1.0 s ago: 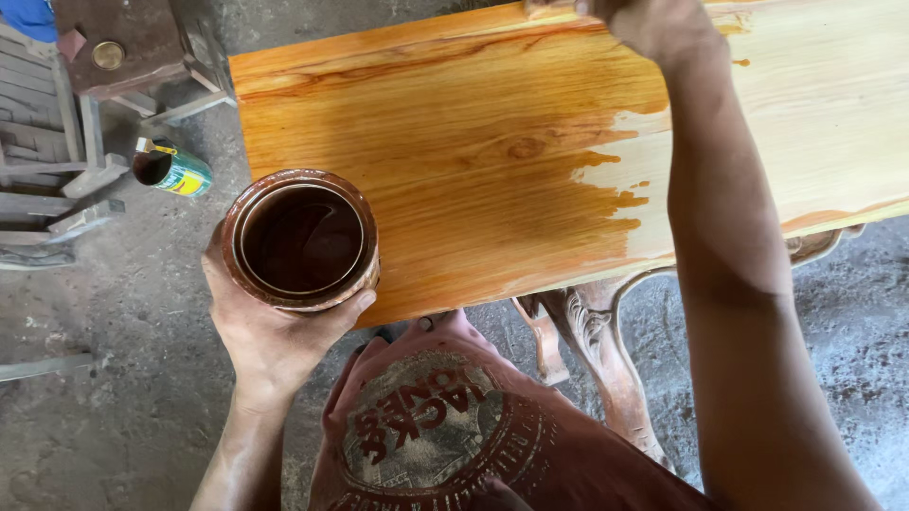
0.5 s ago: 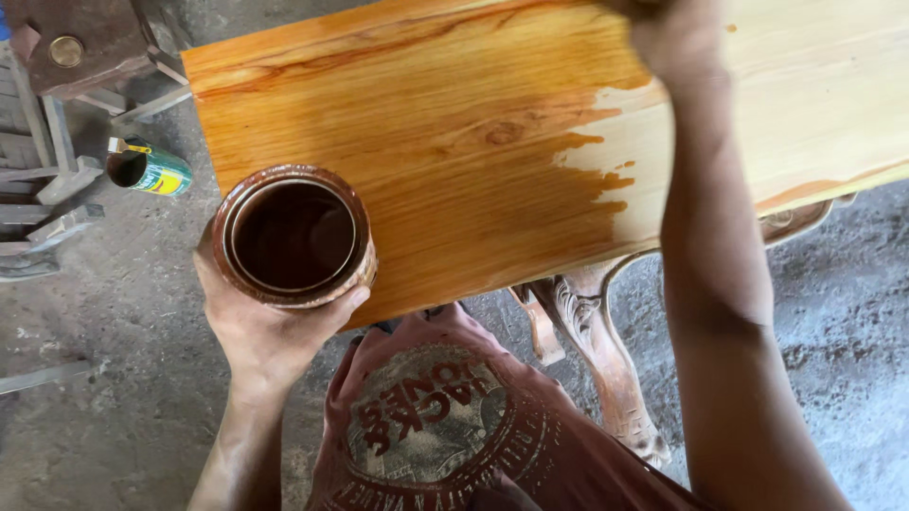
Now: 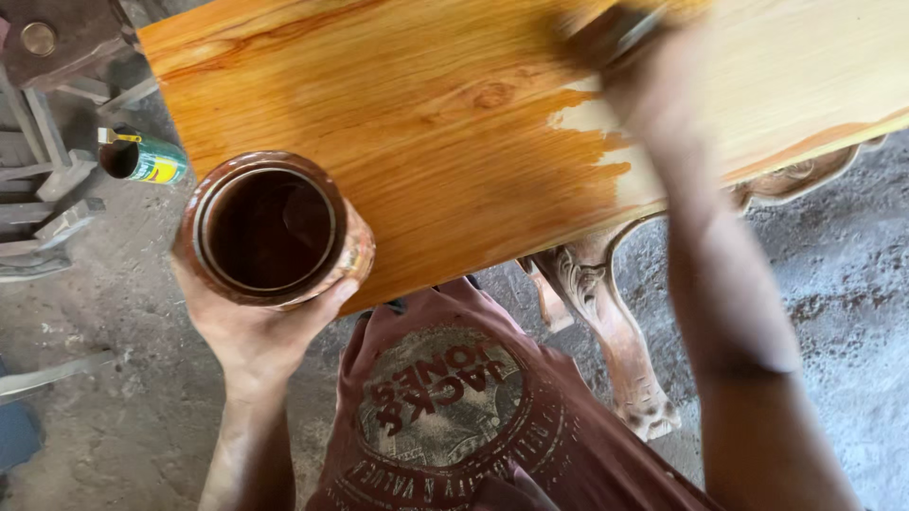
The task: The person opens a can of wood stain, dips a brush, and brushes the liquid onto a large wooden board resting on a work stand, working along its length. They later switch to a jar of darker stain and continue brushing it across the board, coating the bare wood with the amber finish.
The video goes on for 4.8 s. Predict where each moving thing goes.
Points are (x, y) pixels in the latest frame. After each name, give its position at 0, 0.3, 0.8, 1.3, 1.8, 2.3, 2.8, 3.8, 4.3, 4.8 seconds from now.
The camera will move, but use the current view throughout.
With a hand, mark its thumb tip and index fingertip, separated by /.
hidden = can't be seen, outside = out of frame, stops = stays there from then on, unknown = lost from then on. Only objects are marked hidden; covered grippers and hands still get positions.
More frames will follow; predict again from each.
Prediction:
open brown can of wood stain: (273, 231) (248, 259) (238, 302) (242, 343) (511, 339) (675, 292) (737, 208) (746, 221) (658, 255) (630, 293)
paintbrush with yellow handle: (614, 37) (777, 74) (769, 161) (609, 209) outside (743, 328) outside (795, 122) outside outside
left hand: (352, 278)/(218, 214) (329, 301)/(186, 242) (315, 347)/(182, 280) (320, 380)/(191, 309) (558, 393)/(465, 319) (698, 326)/(642, 266) (778, 240)/(685, 181) (806, 250)/(697, 226) (724, 274)/(609, 259) (715, 306)/(571, 309)
right hand: (531, 70)/(532, 74) (732, 61)/(708, 74) (735, 155)/(737, 158) (594, 208)/(588, 200) outside (708, 326)/(719, 323) outside (825, 123)/(819, 115) outside outside

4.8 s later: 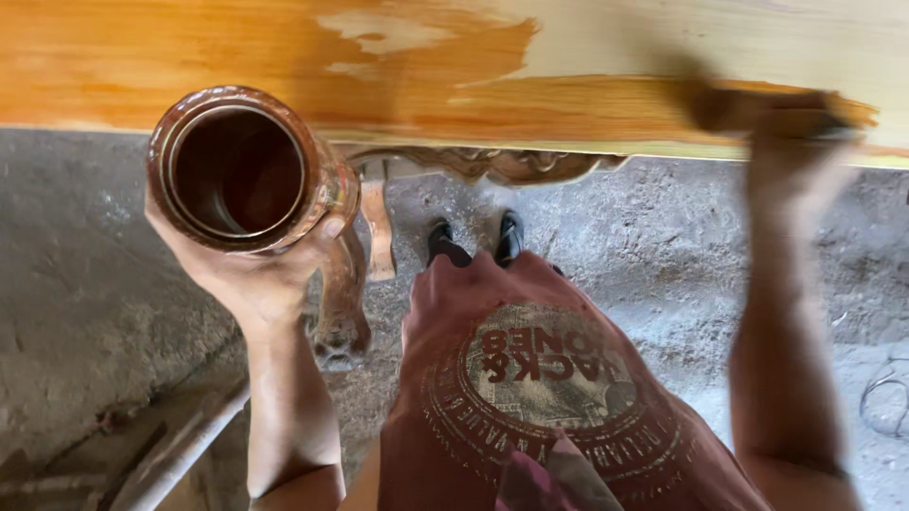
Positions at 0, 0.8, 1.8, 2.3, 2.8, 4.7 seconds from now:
open brown can of wood stain: (246, 170) (175, 201) (180, 191) (165, 218) (171, 206) (280, 141)
paintbrush with yellow handle: (767, 112) (701, 94) (569, 9) (740, 28) outside outside
left hand: (338, 219)/(178, 163) (280, 240)/(109, 205) (281, 234)/(114, 192) (269, 251)/(103, 213) (277, 239)/(110, 204) (370, 190)/(213, 114)
right hand: (792, 107)/(770, 104) (681, 90)/(690, 86) outside/(580, 0) (706, 15)/(724, 11) outside outside

